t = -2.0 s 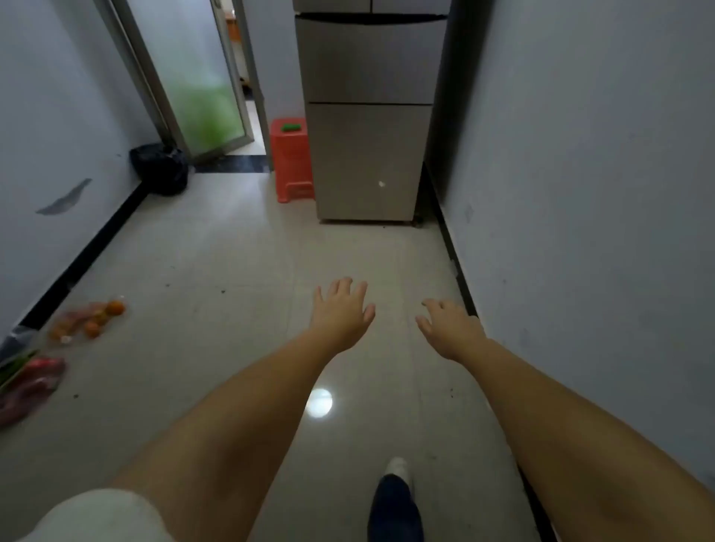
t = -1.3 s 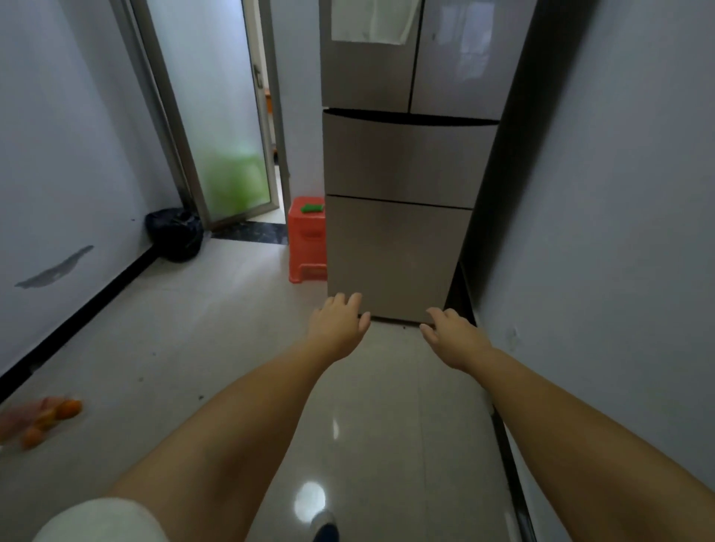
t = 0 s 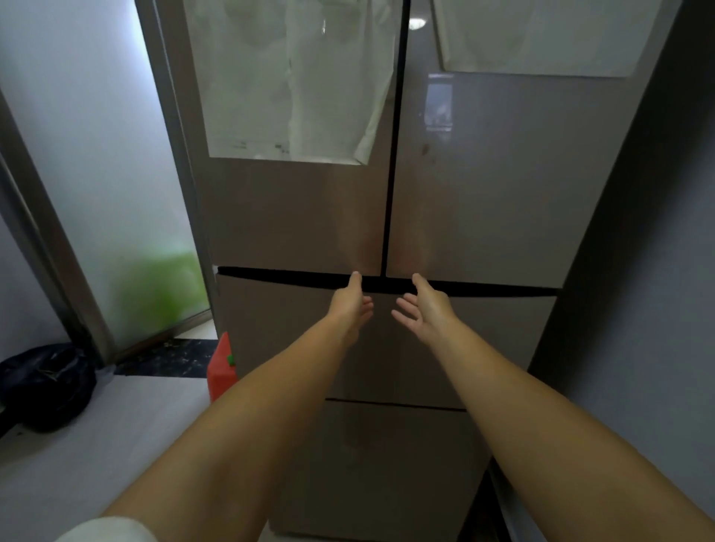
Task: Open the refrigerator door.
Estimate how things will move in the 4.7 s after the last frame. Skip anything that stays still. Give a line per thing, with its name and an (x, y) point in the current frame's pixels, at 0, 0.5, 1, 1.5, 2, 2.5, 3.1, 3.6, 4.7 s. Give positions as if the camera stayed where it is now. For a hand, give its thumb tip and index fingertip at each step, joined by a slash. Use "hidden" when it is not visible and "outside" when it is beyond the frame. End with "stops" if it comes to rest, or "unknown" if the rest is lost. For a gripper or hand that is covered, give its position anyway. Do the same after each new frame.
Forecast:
left upper refrigerator door: (293, 134) (286, 131) (253, 121) (208, 89) (208, 89) (208, 89) outside (80, 46) (50, 31)
right upper refrigerator door: (514, 140) (508, 142) (543, 126) (633, 111) outside outside outside outside hidden
left hand: (356, 274)/(358, 292) (329, 243)/(348, 265) (284, 286)/(306, 293) (412, 287)/(406, 281) outside/(705, 235) outside (317, 200)/(329, 140) (209, 199)/(199, 130) (1, 186)/outside
right hand: (411, 277)/(414, 284) (422, 247)/(412, 270) (468, 282)/(444, 298) (588, 334)/(570, 327) outside outside (326, 199)/(338, 153) (213, 239)/(215, 210) (38, 249)/(57, 241)

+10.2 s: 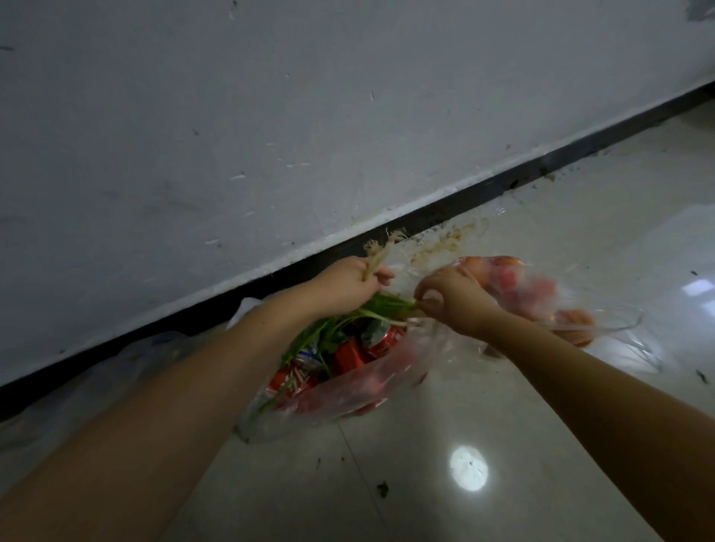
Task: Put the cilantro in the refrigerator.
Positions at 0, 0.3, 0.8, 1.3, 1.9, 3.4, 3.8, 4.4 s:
cilantro bunch: (389, 304) (393, 308) (382, 297) (379, 264) hidden hidden hidden hidden
green onion bunch: (335, 318) (350, 318) (322, 327) (301, 294) hidden hidden hidden hidden
left hand: (378, 275)/(395, 273) (389, 304)/(393, 309) (372, 284)/(374, 282) (310, 229)/(332, 234) unknown
right hand: (416, 299)/(412, 296) (412, 291)/(407, 292) (417, 268)/(414, 289) (416, 214)/(397, 221) unknown

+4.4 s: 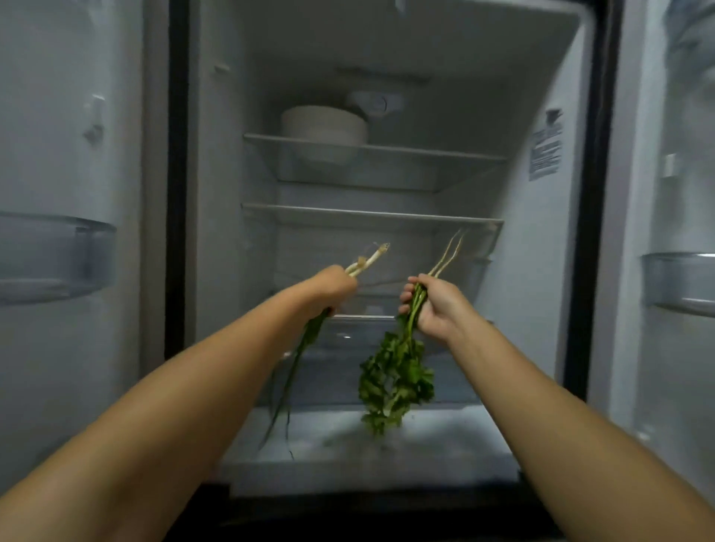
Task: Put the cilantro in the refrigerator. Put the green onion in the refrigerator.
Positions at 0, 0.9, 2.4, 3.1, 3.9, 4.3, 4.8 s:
cilantro bunch: (402, 358) (382, 274) (342, 291) (305, 291) (305, 291) (305, 291) hidden
green onion bunch: (316, 318) (290, 286) (288, 296) (288, 296) hidden hidden hidden
left hand: (348, 283)/(347, 289) (352, 296)/(341, 286) (320, 306)/(332, 283) (354, 268)/(352, 270) outside unknown
right hand: (413, 281)/(409, 282) (405, 250)/(407, 243) (366, 297)/(372, 297) (377, 272)/(382, 273) outside/(326, 533) unknown

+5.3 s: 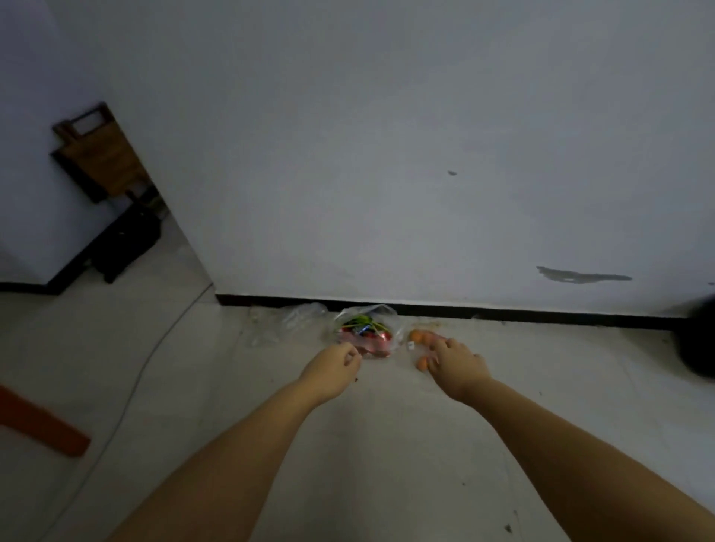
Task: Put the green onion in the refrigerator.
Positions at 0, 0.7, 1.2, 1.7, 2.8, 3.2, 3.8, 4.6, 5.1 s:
thick green onion bunch: (357, 323) (357, 323) (357, 323) (367, 327) (372, 317) (369, 286) (476, 224) hidden hidden
thin green onion: hidden (370, 303) (370, 303) (374, 326) (377, 324) (390, 294) (468, 279) hidden hidden
left hand: (359, 356)/(357, 365) (350, 278)/(348, 282) (372, 315)/(372, 320) (382, 320)/(383, 324) (377, 318)/(374, 320) (378, 285)/(373, 290) (486, 231)/(475, 237) unknown
right hand: (426, 354)/(430, 339) (392, 296)/(395, 301) (387, 322)/(383, 326) (381, 333)/(386, 333) (392, 318)/(388, 315) (402, 290)/(397, 287) (521, 282)/(509, 280) unknown

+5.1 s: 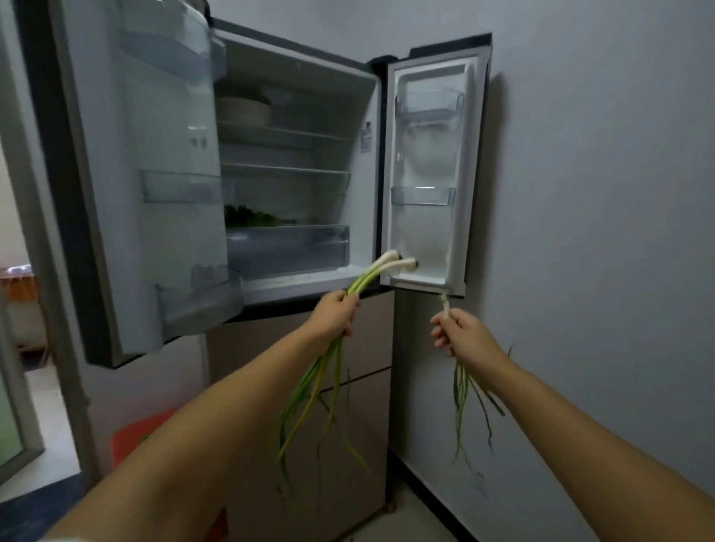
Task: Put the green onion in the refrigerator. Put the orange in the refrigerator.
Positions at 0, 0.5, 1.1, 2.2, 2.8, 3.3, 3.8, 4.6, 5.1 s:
thick green onion bunch: (333, 330) (321, 227) (265, 203) (245, 219) (245, 219) (245, 219) (245, 219) hidden hidden
thin green onion: (461, 369) (376, 256) (320, 214) (300, 196) (295, 215) (296, 217) (296, 217) hidden hidden
left hand: (354, 294)/(360, 306) (340, 207)/(337, 214) (298, 203)/(296, 199) (299, 203)/(300, 204) (286, 222)/(288, 218) (288, 206)/(287, 204) (281, 254)/(277, 255) (191, 511)/(175, 522) unknown
right hand: (443, 316)/(430, 327) (369, 236)/(362, 240) (322, 203)/(320, 200) (305, 191)/(305, 190) (309, 221)/(307, 222) (304, 211)/(304, 209) (301, 247)/(297, 240) (221, 442)/(200, 439) unknown

